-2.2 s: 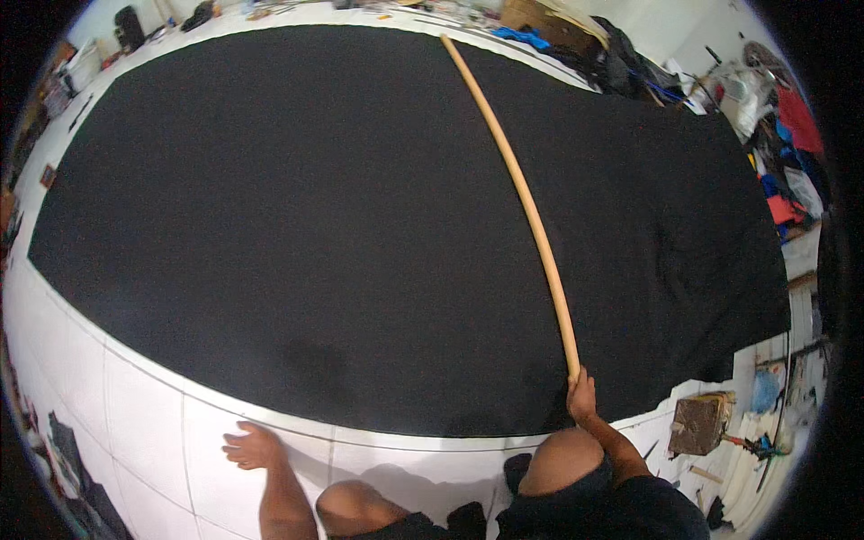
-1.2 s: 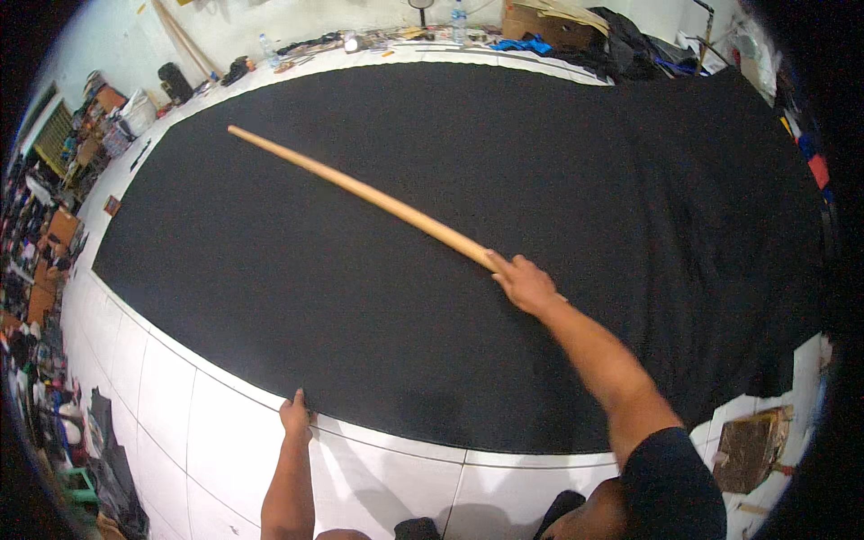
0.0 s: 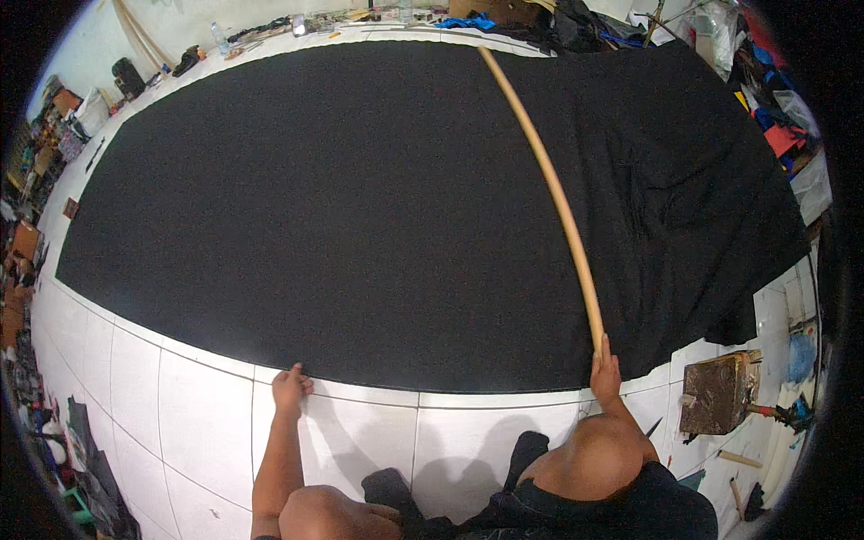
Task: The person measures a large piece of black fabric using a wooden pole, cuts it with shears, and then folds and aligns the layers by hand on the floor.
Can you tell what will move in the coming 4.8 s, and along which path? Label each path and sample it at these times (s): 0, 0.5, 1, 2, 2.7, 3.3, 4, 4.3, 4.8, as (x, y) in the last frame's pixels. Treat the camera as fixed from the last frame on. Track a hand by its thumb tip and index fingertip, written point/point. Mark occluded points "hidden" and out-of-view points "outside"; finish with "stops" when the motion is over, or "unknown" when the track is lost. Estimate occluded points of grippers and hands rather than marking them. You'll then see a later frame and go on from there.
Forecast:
long tan pole: (558, 196) (545, 193) (323, 313) (251, 416) (258, 428) stops
black-handled shears: (653, 428) (653, 428) (653, 428) (653, 428) (653, 428) (653, 428) (633, 448) (612, 448) (613, 453)
left hand: (297, 366)/(299, 375) (315, 370)/(319, 377) (272, 397)/(277, 401) (254, 404)/(233, 416) (370, 316)/(361, 289) (469, 383)/(462, 348) (556, 391)/(560, 384) stops
right hand: (597, 356)/(607, 334) (580, 338)/(591, 315) (518, 379)/(510, 357) (559, 395)/(570, 368) (570, 362)/(585, 341) (635, 406)/(647, 404) (605, 468)/(614, 470) (598, 463)/(602, 469) (593, 464)/(608, 462)

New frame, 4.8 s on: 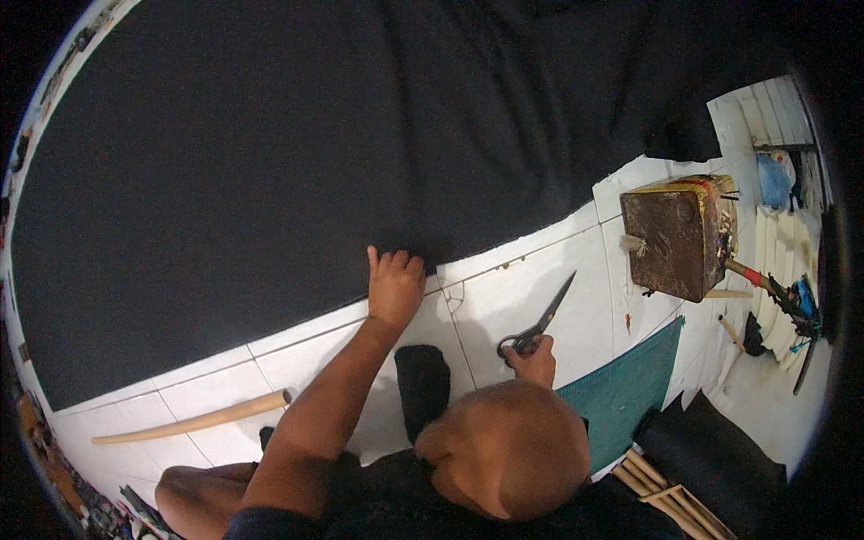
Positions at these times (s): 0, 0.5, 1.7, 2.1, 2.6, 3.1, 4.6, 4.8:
black-handled shears: (540, 325) (485, 329) (453, 317) (444, 298) (448, 291) (438, 261) (416, 198) (415, 202)
left hand: (418, 276)/(419, 262) (422, 273)/(424, 264) (423, 275)/(426, 266) (420, 278)/(423, 271) (430, 293)/(428, 274) (437, 309)/(432, 272) (439, 320)/(427, 273) (438, 322)/(426, 272)
right hand: (511, 349)/(534, 341) (474, 371)/(478, 367) (448, 346)/(461, 353) (439, 334)/(454, 337) (441, 321)/(455, 328) (433, 291)/(447, 302) (409, 225)/(429, 245) (408, 228)/(426, 249)

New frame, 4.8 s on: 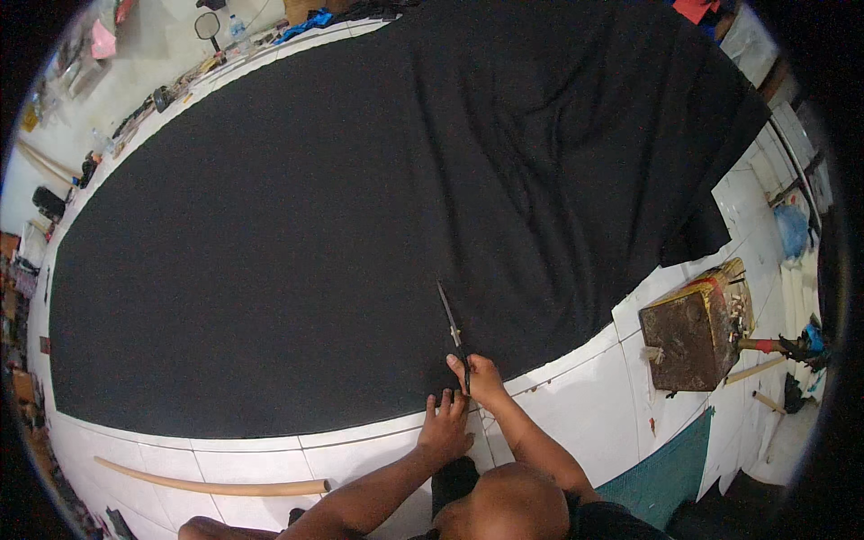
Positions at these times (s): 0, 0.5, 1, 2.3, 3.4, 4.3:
black-handled shears: (456, 336) (446, 306) (436, 285) (411, 204) (412, 176) (404, 166)
left hand: (471, 437)/(463, 395) (473, 436)/(466, 391) (480, 430)/(472, 388) (470, 440)/(475, 398) (447, 290)/(427, 258) (430, 268)/(401, 245)
right hand: (449, 358)/(464, 376) (438, 322)/(451, 347) (429, 297)/(440, 325) (402, 213)/(415, 238) (399, 189)/(412, 207) (397, 176)/(407, 196)

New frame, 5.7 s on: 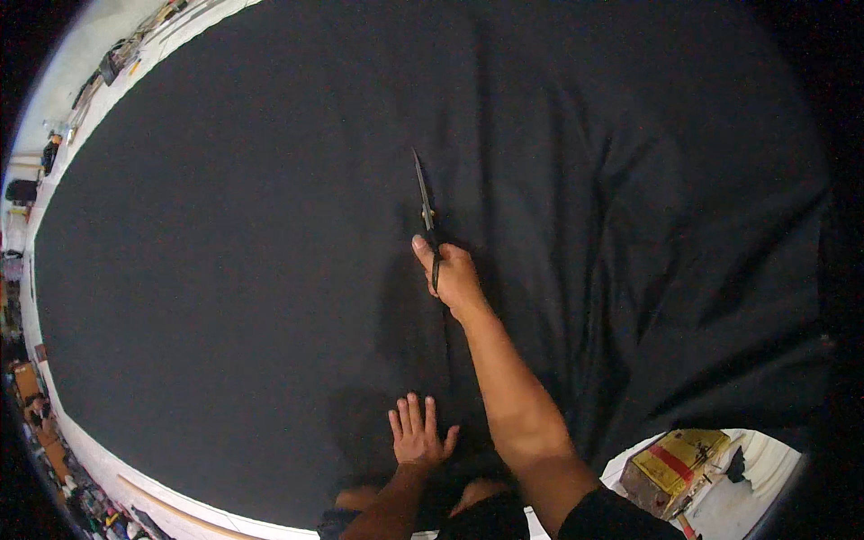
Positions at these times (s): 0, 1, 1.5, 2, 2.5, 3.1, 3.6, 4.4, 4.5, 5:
black-handled shears: (428, 217) (417, 153) (418, 156) (421, 155) (424, 144) (418, 108) (415, 77) (405, 57) (404, 47) (404, 29)
right hand: (416, 235)/(431, 266) (401, 167)/(415, 196) (404, 175)/(417, 206) (408, 175)/(423, 205) (407, 165)/(414, 198) (406, 122)/(416, 156) (402, 83)/(409, 120) (388, 60)/(402, 92) (391, 49)/(403, 81) (392, 29)/(404, 58)

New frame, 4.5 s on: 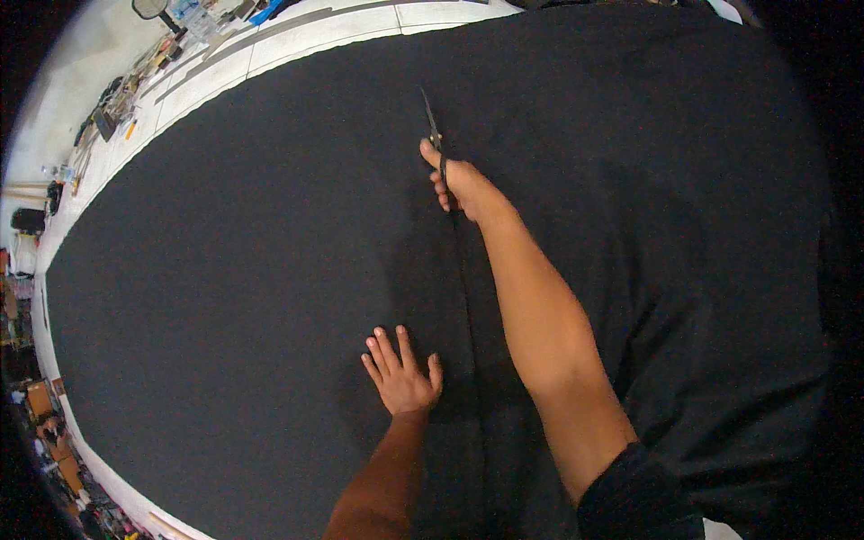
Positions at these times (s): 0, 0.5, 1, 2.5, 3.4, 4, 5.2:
black-handled shears: (436, 140) (433, 115) (433, 82) (564, 482) outside outside hidden
left hand: (432, 355)/(399, 328) (439, 371)/(405, 342) (443, 374)/(410, 346) (469, 378)/(430, 346) outside unknown
right hand: (421, 146)/(436, 181) (420, 116)/(435, 150) (419, 83)/(432, 116) (547, 495)/(572, 482) outside outside unknown

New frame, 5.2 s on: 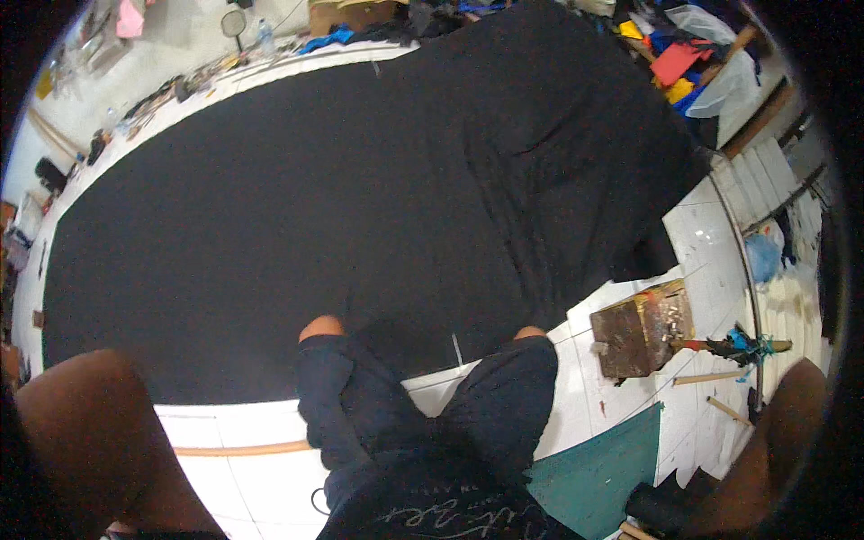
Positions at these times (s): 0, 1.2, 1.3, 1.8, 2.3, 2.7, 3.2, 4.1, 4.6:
large black fabric: (547, 169) (552, 168) (560, 156) (577, 78) (573, 45) (568, 39) (576, 42) hidden hidden
left hand: (316, 468)/(313, 415) (353, 376)/(327, 357) (352, 384)/(325, 364) (414, 438)/(391, 430) (622, 122)/(591, 141) (659, 134)/(636, 140) (288, 533)/(294, 534) unknown
right hand: (695, 283)/(693, 281) (486, 343)/(487, 333) (507, 322)/(505, 322) (681, 206)/(666, 212) (659, 194)/(653, 203) (583, 137)/(577, 133) outside unknown

